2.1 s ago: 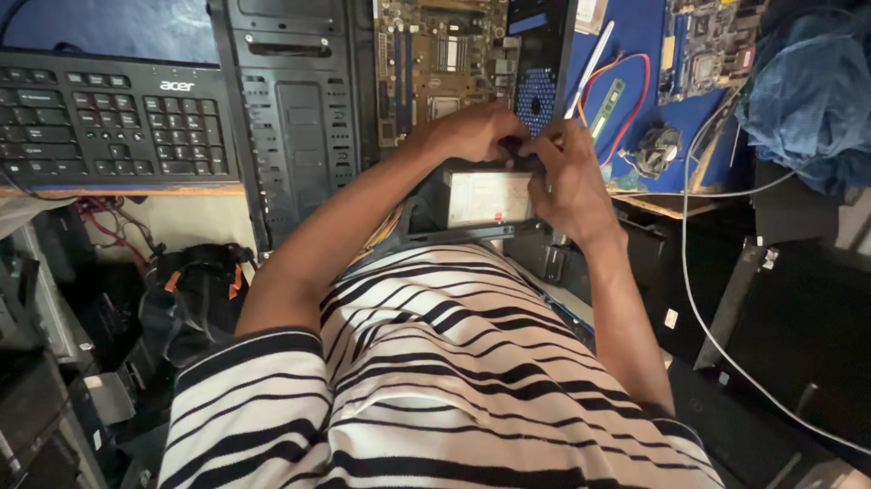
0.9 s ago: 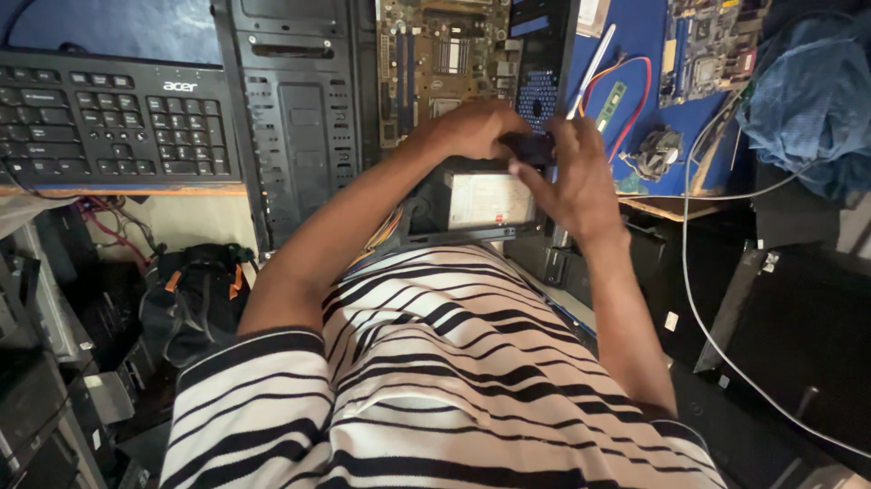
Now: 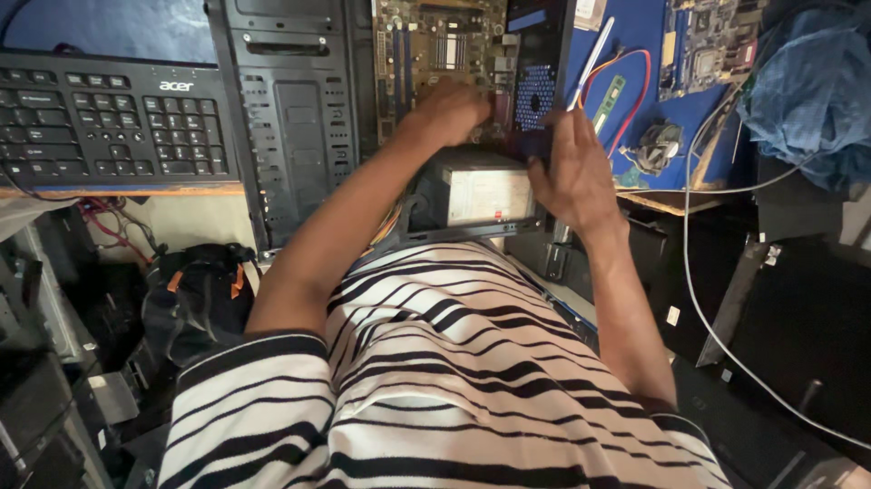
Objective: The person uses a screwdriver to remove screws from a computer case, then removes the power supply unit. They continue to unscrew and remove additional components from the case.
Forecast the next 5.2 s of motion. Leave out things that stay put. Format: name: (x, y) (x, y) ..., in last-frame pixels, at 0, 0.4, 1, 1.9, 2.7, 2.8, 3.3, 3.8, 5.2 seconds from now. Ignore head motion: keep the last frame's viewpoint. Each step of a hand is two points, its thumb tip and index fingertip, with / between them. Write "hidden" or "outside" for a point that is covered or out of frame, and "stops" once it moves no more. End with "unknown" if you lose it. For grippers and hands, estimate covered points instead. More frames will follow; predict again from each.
red and blue screwdriver: (524, 141) (516, 143) (514, 144) (520, 146) (536, 147) (513, 149) (490, 204) (458, 200) (432, 193)
left hand: (475, 121)/(479, 118) (474, 131)/(473, 132) (470, 107)/(472, 108) (473, 108)/(474, 107) (511, 126)/(521, 121) (504, 124)/(512, 127) (487, 173)/(485, 163) (458, 187)/(451, 185) (412, 173)/(414, 169)
right hand: (531, 158)/(550, 123) (525, 164)/(541, 126) (518, 160)/(547, 133) (532, 158)/(555, 141) (566, 189)/(583, 186) (536, 198)/(553, 193) (488, 107)/(517, 62) (593, 36)/(590, 29) (550, 184)/(529, 178)

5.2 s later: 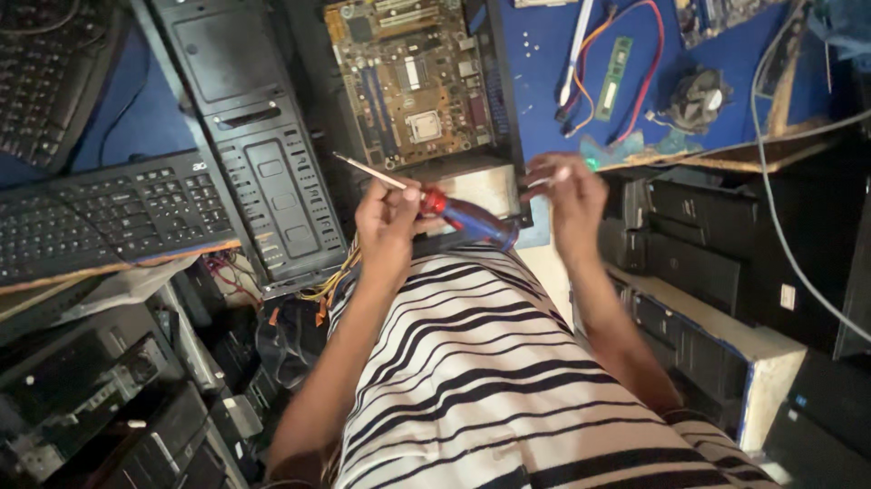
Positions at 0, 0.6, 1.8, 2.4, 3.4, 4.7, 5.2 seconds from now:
red and blue screwdriver: (438, 204) (602, 198) (642, 183) (597, 203) (596, 213) (607, 237) (535, 335)
black computer case: (338, 120) (354, 121) (420, 125) (457, 117) (401, 127) (321, 152) (305, 154)
left hand: (413, 190)/(417, 185) (488, 223)/(466, 149) (534, 219)/(511, 150) (550, 230)/(526, 148) (458, 313)/(417, 195) (311, 344)/(251, 214) (297, 338)/(251, 211)
right hand: (562, 167)/(542, 165) (647, 201)/(623, 198) (700, 189)/(677, 182) (586, 155)/(560, 155) (554, 216)/(552, 199) (561, 253)/(560, 234) (817, 447)/(755, 422)

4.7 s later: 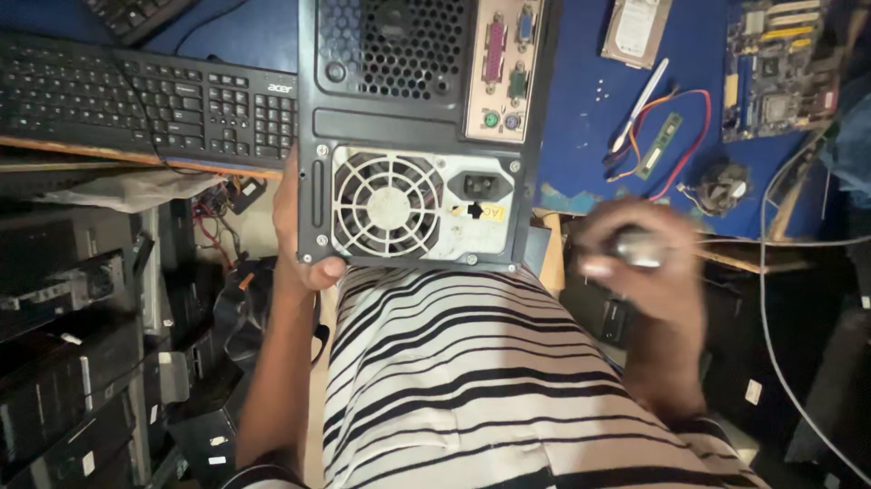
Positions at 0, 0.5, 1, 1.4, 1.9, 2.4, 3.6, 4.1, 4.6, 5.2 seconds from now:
red and blue screwdriver: (629, 249) (587, 266) (531, 287) (459, 295) (473, 314) (454, 297) (479, 351) (489, 311) (494, 299) (481, 313)
black computer case: (422, 88) (406, 84) (394, 84) (391, 86) (389, 91) (373, 96) stops
left hand: (339, 261)/(319, 135) (330, 248)/(322, 130) (324, 245)/(320, 125) (325, 246)/(319, 126) (329, 252)/(316, 128) (407, 292)/(395, 224) (454, 323)/(493, 248) (474, 333)/(532, 263) (457, 327)/(514, 267) (466, 331)/(524, 274)
right hand: (583, 256)/(588, 236) (838, 351)/(782, 341) (752, 380)/(704, 379) (631, 466)/(588, 395) outside/(561, 426) outside/(472, 397) (509, 412)/(485, 340) (508, 385)/(512, 301) (502, 383)/(569, 322) (500, 395)/(538, 350)

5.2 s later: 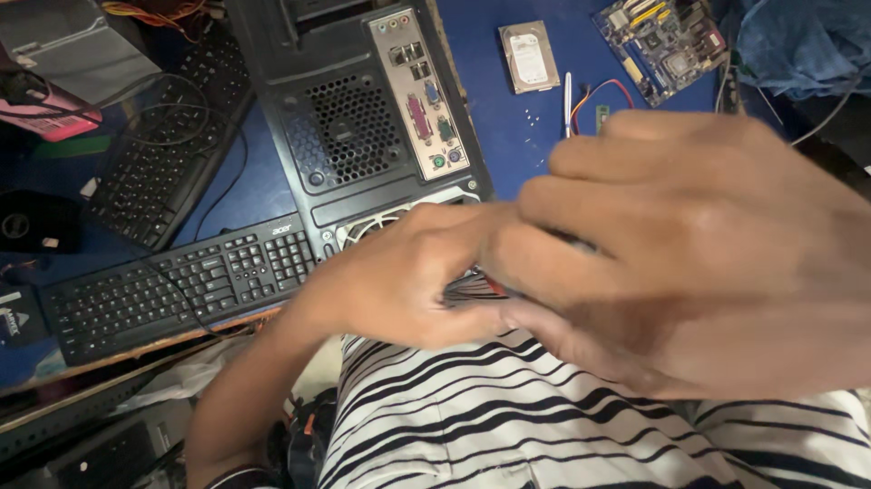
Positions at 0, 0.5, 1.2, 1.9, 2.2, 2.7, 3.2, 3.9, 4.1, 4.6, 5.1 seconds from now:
red and blue screwdriver: (501, 283) (492, 256) (473, 233) (483, 180) (488, 221) (494, 241) (491, 269) (497, 265) (495, 255) (532, 255) (505, 260)
left hand: (503, 313)/(523, 249) (517, 300)/(511, 199) (461, 276)/(469, 193) (481, 255)/(471, 160) (505, 270)/(481, 194) (488, 278)/(487, 222) (498, 308)/(495, 245) (505, 267)/(501, 249) (504, 255)/(490, 239) (516, 275)/(500, 259) (512, 284)/(499, 257)
right hand: (537, 327)/(542, 272) (520, 322)/(549, 240) (473, 300)/(506, 189) (462, 257)/(516, 159) (509, 273)/(488, 191) (474, 300)/(524, 212) (490, 341)/(490, 229) (465, 218)/(494, 255) (438, 246)/(494, 263) (489, 314)/(520, 290) (473, 284)/(516, 264)

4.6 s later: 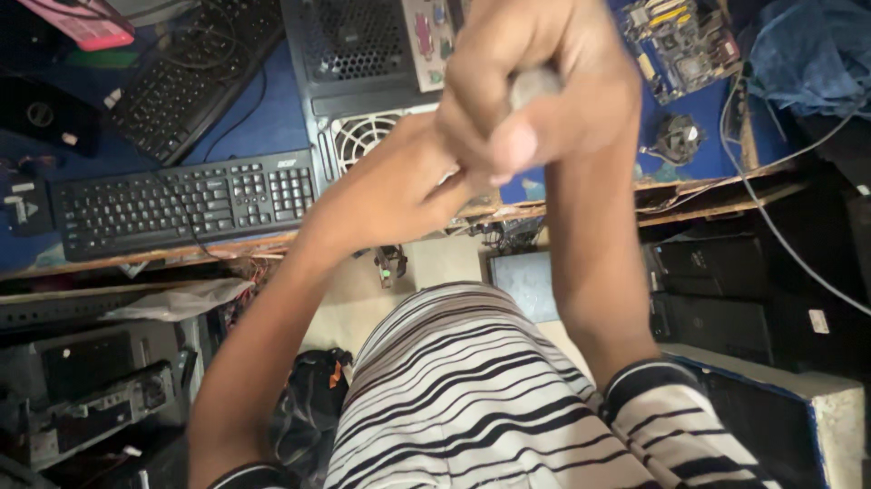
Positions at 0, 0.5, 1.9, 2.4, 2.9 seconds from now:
red and blue screwdriver: (510, 120) (486, 122) (477, 128) (482, 131) (492, 134)
left hand: (499, 171)/(487, 161) (493, 175)/(486, 156) (490, 153)/(483, 129) (492, 159)/(483, 139) (498, 168)/(504, 156)
right hand: (459, 91)/(491, 109) (450, 70)/(490, 84) (424, 56)/(451, 92) (454, 69)/(475, 102) (497, 111)/(513, 113)

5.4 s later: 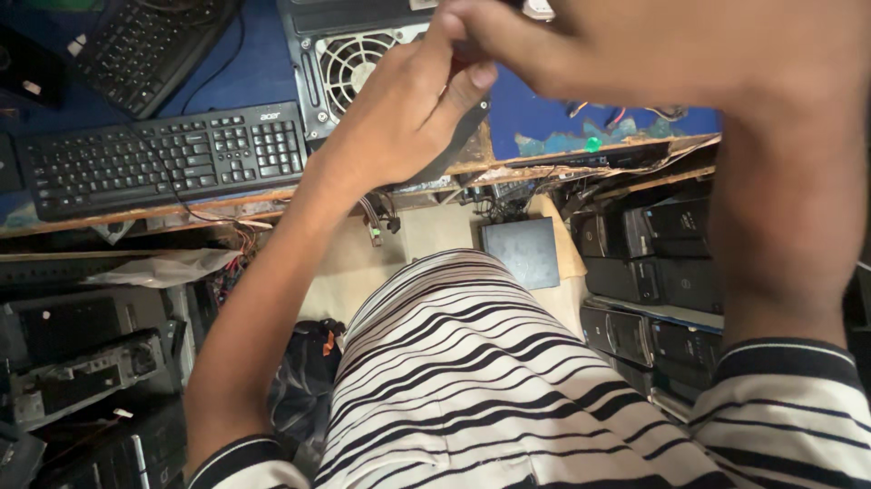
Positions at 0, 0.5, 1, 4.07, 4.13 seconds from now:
red and blue screwdriver: (470, 49) (465, 31) (475, 37) (466, 24) (462, 20)
left hand: (488, 69)/(471, 28) (488, 59)/outside (493, 66)/(472, 3) (456, 48)/(465, 17) (457, 46)/(463, 12)
right hand: (478, 28)/(523, 43) (485, 25)/(511, 41) (484, 5)/(538, 26) unknown

